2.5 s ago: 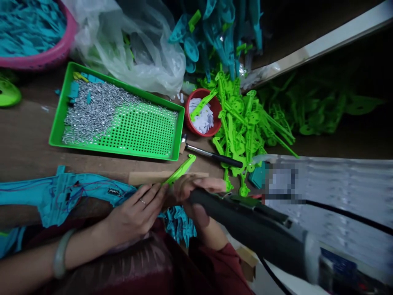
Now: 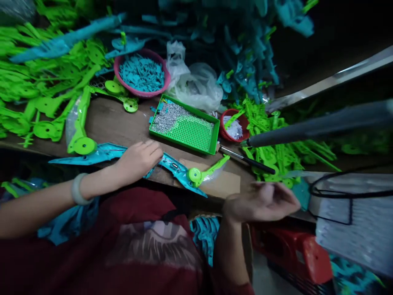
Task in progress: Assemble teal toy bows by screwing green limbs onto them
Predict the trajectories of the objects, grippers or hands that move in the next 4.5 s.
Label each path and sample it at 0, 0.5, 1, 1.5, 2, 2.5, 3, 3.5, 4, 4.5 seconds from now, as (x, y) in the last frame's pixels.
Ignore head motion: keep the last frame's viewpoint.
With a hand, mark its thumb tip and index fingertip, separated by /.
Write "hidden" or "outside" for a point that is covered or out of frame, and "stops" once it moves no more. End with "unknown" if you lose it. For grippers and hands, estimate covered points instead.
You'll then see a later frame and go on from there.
teal toy bow with green limb: (149, 166) (145, 164) (151, 156) (152, 161) (156, 154) (153, 154) stops
left hand: (160, 158)/(158, 158) (151, 173)/(154, 163) (150, 141)/(163, 136) (174, 157)/(172, 157) (159, 162)/(160, 161) (156, 161)/(159, 150) (153, 160)/(156, 158) (156, 166)/(157, 162) (156, 168)/(156, 167) (152, 167)/(161, 159)
right hand: (260, 175)/(267, 175) (158, 158)/(152, 159) (166, 153)/(162, 158) (158, 194)/(148, 180) (172, 147)/(169, 150) (166, 148)/(163, 151) (169, 148)/(165, 151) (168, 150)/(164, 152) (161, 151)/(160, 155) (168, 158)/(166, 158)

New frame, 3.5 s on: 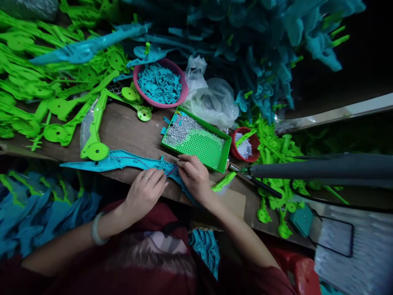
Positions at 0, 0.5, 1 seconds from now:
right hand: (179, 167)/(175, 168) (172, 167)/(170, 170) (179, 175)/(177, 174)

